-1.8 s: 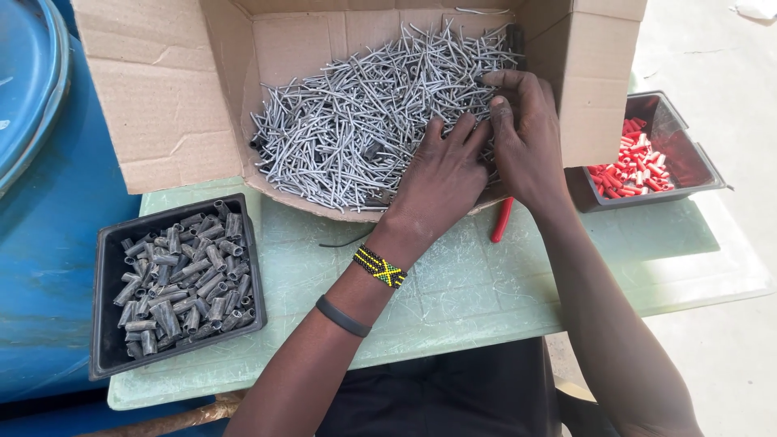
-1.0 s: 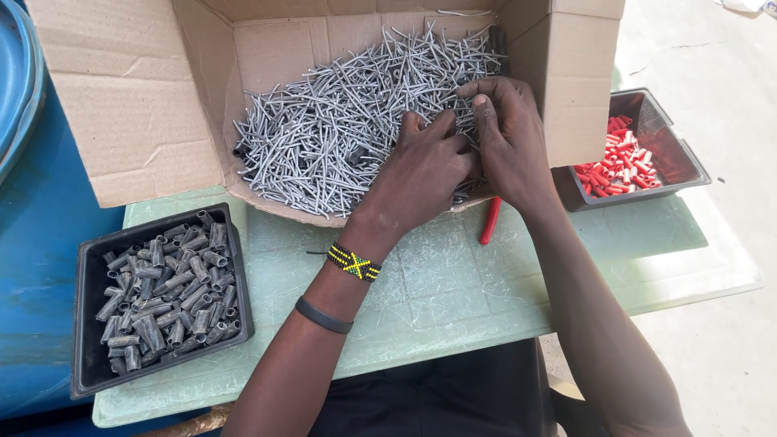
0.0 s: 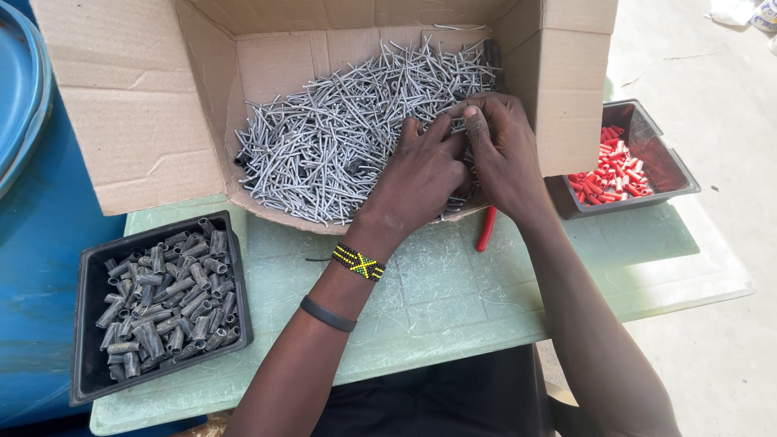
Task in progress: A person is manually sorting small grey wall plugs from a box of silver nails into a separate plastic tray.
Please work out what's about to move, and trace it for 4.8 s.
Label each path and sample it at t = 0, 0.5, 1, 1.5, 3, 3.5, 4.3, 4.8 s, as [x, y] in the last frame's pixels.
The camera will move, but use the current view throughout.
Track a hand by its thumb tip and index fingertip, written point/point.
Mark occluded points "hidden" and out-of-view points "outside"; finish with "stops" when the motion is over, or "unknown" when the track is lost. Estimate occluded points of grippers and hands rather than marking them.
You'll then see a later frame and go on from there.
grey wall plug: [353, 166] [353, 166] [353, 166] [353, 166] hidden hidden [344, 162] [260, 114]
left hand: [455, 183]/[456, 183] [449, 170]/[449, 174] [456, 165]/[458, 169] [454, 164]/[468, 157] [439, 159]/[439, 118] [439, 163]/[441, 153] [427, 165]/[425, 176] [430, 159]/[429, 175]
right hand: [470, 101]/[453, 105] [477, 98]/[456, 104] [475, 96]/[458, 105] [474, 95]/[458, 105] [457, 93]/[457, 96] [210, 218]/[197, 209] [345, 175]/[348, 172] [249, 115]/[249, 101]

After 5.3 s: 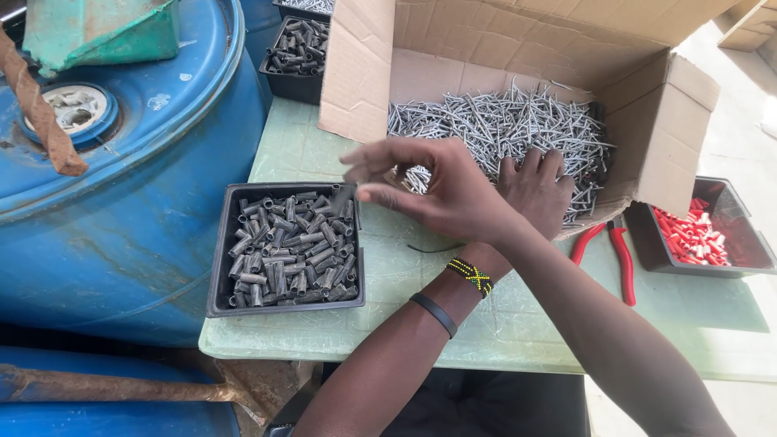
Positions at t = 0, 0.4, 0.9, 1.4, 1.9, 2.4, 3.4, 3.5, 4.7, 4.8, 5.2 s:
red wall plug: hidden hidden hidden hidden hidden hidden hidden hidden [585, 164] [569, 170] [335, 223]
left hand: [554, 190]/[554, 200] [551, 188]/[550, 196] [542, 193]/[550, 195] [546, 194]/[549, 192] [542, 186]/[549, 176] [542, 183]/[549, 182] [520, 169]/[546, 152] [519, 169]/[543, 151] [523, 174]/[544, 156] [538, 173]/[544, 158] [526, 184]/[544, 165]
right hand: [361, 187]/[352, 168] [571, 157]/[566, 147] [574, 217]/[597, 226] [558, 226]/[571, 222] [591, 202]/[596, 201] [586, 203]/[605, 215] [556, 195]/[556, 185] [550, 209]/[553, 200] [590, 177]/[596, 160] [577, 177]/[580, 159] [347, 227]/[347, 215]

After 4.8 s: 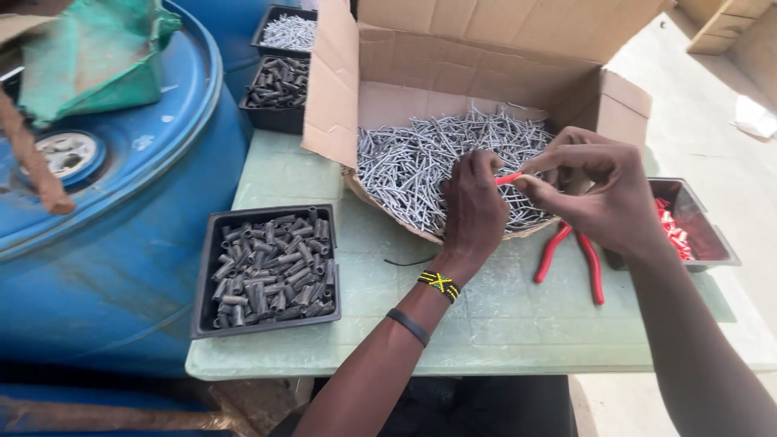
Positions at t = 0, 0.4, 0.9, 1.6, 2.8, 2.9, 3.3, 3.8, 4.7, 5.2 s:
red wall plug: [507, 178] [297, 238] [532, 179] hidden hidden hidden hidden hidden hidden hidden
left hand: [495, 182]/[498, 168] [489, 193]/[502, 174] [497, 188]/[505, 179] [481, 181]/[501, 172] [537, 190]/[538, 173] [534, 193]/[539, 175] [525, 199]/[530, 183] [519, 189]/[528, 187] [528, 200]/[531, 186] [525, 197]/[530, 185]
right hand: [514, 184]/[516, 168] [307, 241]/[308, 231] [545, 190]/[551, 176] [575, 181]/[569, 163] [593, 156]/[571, 124] [573, 158]/[552, 138] [570, 167]/[566, 165] [566, 173]/[557, 139] [558, 163]/[553, 158] [510, 147]/[494, 121]

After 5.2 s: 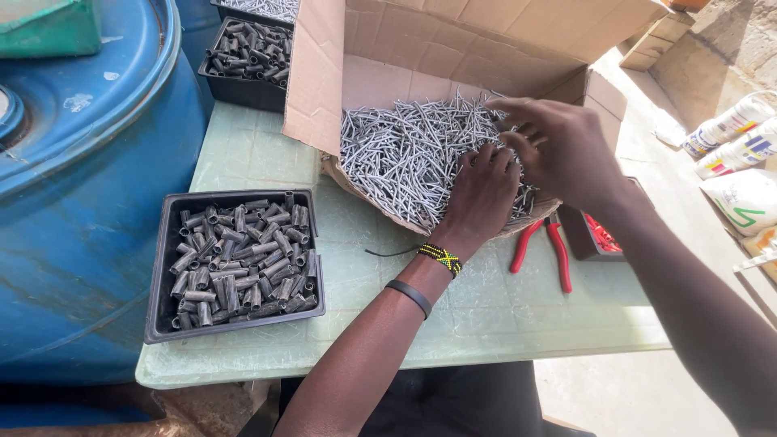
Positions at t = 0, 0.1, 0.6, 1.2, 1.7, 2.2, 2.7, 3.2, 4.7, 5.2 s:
grey wall plug: hidden hidden [391, 116] [272, 195] hidden hidden hidden hidden hidden hidden
left hand: [506, 190]/[511, 178] [508, 186]/[513, 175] [480, 203]/[498, 179] [503, 184]/[510, 180] [516, 193]/[515, 181] [505, 189]/[511, 183] [505, 188]/[512, 183] [505, 189]/[511, 183] [510, 196]/[512, 184] [512, 193]/[514, 181]
right hand: [506, 137]/[492, 109] [486, 138]/[469, 117] [395, 132]/[391, 132] [291, 198]/[266, 187] [515, 155]/[505, 144] [539, 216]/[546, 208] [527, 211]/[540, 201] [542, 208]/[544, 207] [524, 208]/[537, 204] [523, 204]/[535, 188]

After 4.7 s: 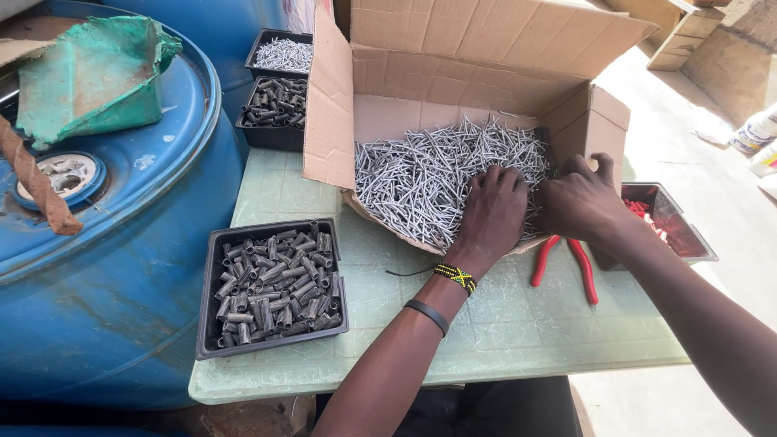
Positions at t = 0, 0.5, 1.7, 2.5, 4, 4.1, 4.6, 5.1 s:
grey wall plug: hidden hidden [534, 176] [340, 273] hidden hidden hidden hidden
left hand: [519, 208]/[520, 196] [521, 204]/[522, 193] [531, 187]/[523, 187] [526, 193]/[524, 193] [506, 200]/[522, 189] stops
right hand: [537, 219]/[551, 213] [534, 215]/[546, 198] [530, 195]/[531, 166] [347, 278]/[327, 266] [538, 207]/[547, 194] [535, 212]/[544, 197] [531, 196]/[541, 190] [539, 191]/[544, 187]

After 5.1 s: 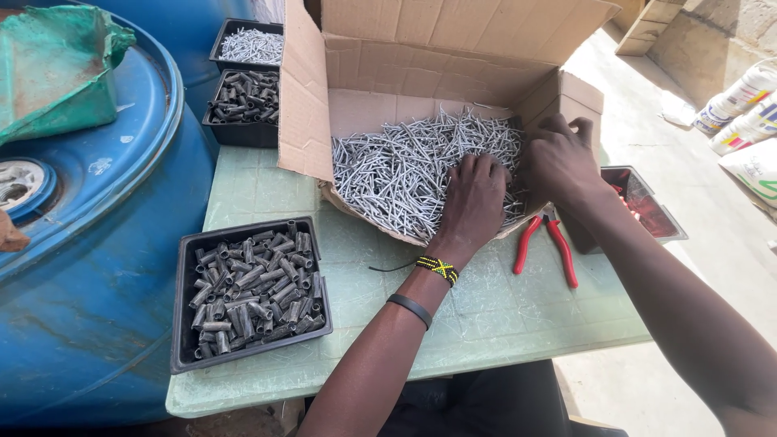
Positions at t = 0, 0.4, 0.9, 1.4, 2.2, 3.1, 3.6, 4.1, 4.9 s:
right hand: [523, 182]/[528, 178] [519, 174]/[532, 168] [576, 142]/[587, 136] [655, 189]/[651, 182] [520, 195]/[524, 193] [483, 189]/[480, 171] [291, 232]/[268, 225] [509, 141]/[491, 128] [511, 136]/[509, 133]

